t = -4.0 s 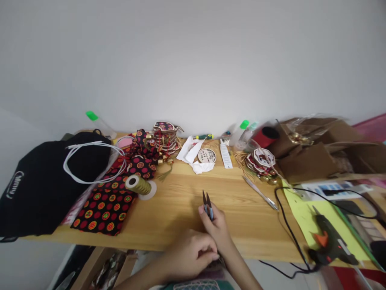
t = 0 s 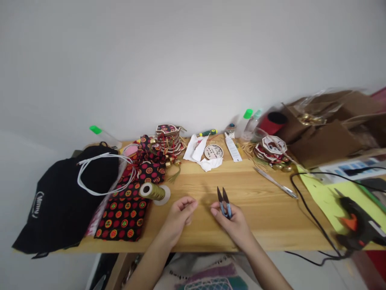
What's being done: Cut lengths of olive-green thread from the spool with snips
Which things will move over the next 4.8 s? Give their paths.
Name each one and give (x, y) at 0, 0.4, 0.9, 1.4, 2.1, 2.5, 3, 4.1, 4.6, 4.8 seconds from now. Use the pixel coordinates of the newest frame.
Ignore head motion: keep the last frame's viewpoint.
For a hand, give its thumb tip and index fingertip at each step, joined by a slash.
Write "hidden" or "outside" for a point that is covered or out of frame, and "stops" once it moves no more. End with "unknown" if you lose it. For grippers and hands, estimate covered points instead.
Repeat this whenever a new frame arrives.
blue-handled thread snips: (224, 204) (219, 204) (219, 204) (217, 206) (279, 196) (278, 193) (278, 190) (279, 188) (286, 190) (290, 191)
length of olive-green thread: (204, 205) (203, 206) (203, 206) (204, 207) (223, 194) (221, 193) (222, 192) (221, 192) stops
left hand: (198, 202)/(195, 207) (201, 206)/(198, 210) (202, 207)/(199, 211) (202, 207)/(199, 211) (179, 198)/(178, 200) (175, 196)/(174, 196) (174, 196)/(173, 196) stops
right hand: (212, 210)/(211, 211) (208, 210)/(206, 208) (207, 210)/(207, 209) (208, 210)/(210, 214) (266, 198)/(269, 200) (269, 194)/(271, 196) (270, 194)/(272, 197) (269, 191)/(274, 200) (274, 190)/(278, 202) (277, 191)/(279, 198)

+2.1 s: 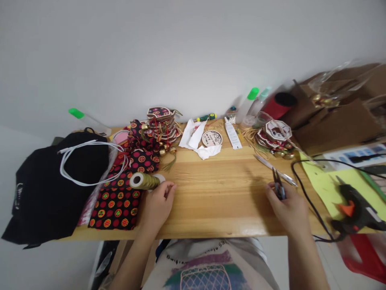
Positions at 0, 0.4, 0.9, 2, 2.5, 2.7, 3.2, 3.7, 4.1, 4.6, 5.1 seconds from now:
blue-handled thread snips: (279, 184) (277, 181) (277, 178) (279, 177) (286, 178) (290, 179) (291, 175) (200, 198) (185, 198) (179, 207) (178, 205)
length of olive-green thread: (220, 183) (219, 181) (219, 181) (218, 180) (216, 179) (216, 179) (215, 179) (214, 179) stops
left hand: (174, 187)/(174, 189) (170, 185)/(169, 185) (169, 185)/(168, 185) (167, 185)/(167, 184) (167, 185)/(167, 184) (167, 185)/(166, 184) (166, 185)/(166, 184) (167, 185)/(168, 184) stops
right hand: (265, 186)/(267, 188) (268, 182)/(269, 184) (269, 182)/(271, 184) (268, 179)/(272, 187) (273, 178)/(277, 190) (276, 179)/(278, 186) (285, 175)/(279, 182) (203, 194)/(198, 204) (183, 192)/(184, 204) (174, 190)/(175, 204) (174, 189)/(175, 202)

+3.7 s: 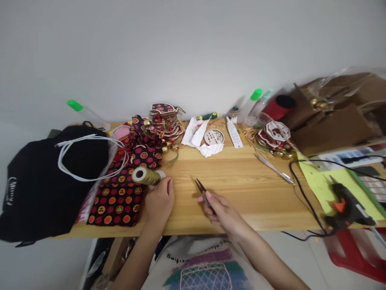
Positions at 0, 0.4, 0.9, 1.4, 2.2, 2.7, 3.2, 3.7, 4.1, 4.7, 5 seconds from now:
blue-handled thread snips: (204, 195) (190, 194) (184, 203) stops
right hand: (208, 190)/(201, 201) (188, 189)/(187, 201) (178, 187)/(178, 201) (178, 185)/(178, 199) (179, 185)/(180, 198) (178, 184)/(179, 199) (177, 185)/(179, 199) (177, 185)/(179, 200) (178, 185)/(179, 199) (177, 186)/(180, 200) (178, 188)/(180, 200)

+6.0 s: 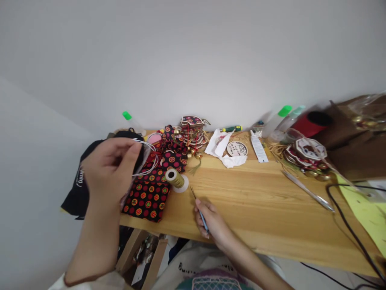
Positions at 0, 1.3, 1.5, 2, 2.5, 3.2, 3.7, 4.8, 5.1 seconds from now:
blue-handled thread snips: (201, 213) (237, 220) (247, 220) (258, 222) stops
right hand: (197, 198)/(197, 210) (241, 225)/(237, 214) (254, 224)/(249, 210) (292, 215)/(293, 202) (291, 211)/(291, 198) (287, 209)/(291, 197) (286, 207)/(289, 195) (283, 197)/(288, 186) (282, 197)/(287, 186)

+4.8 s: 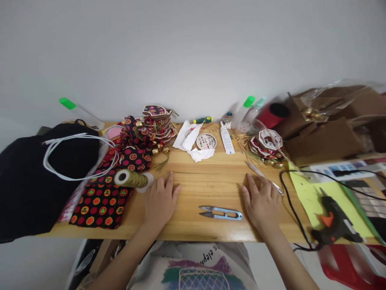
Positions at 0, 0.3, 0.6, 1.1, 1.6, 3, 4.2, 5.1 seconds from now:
left hand: (178, 186)/(171, 174) (177, 185)/(171, 173) (177, 186)/(171, 172) (175, 187)/(169, 173) (180, 196)/(182, 184) (177, 184)/(171, 171) (178, 185)/(172, 170) (180, 185)/(181, 172)
right hand: (244, 186)/(249, 176) (243, 186)/(249, 175) (243, 186)/(249, 174) (260, 192)/(255, 185) (258, 191)/(255, 191) (249, 185)/(249, 197) (238, 187)/(245, 169) (235, 188)/(242, 172)

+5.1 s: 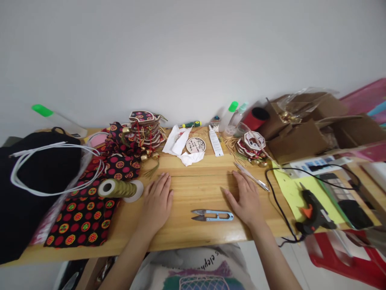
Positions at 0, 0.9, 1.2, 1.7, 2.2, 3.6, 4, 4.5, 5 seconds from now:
left hand: (171, 191)/(172, 178) (171, 191)/(172, 178) (171, 191)/(172, 177) (171, 191)/(171, 177) (171, 192)/(172, 177) (170, 191)/(171, 178) (169, 191)/(170, 178) (158, 189)/(149, 172) (159, 189)/(150, 171)
right hand: (226, 190)/(231, 173) (230, 187)/(234, 176) (233, 186)/(235, 178) (227, 188)/(234, 173) (230, 187)/(236, 172) (243, 186)/(249, 175) (245, 186)/(245, 177) (242, 184)/(246, 175) (243, 184)/(248, 174)

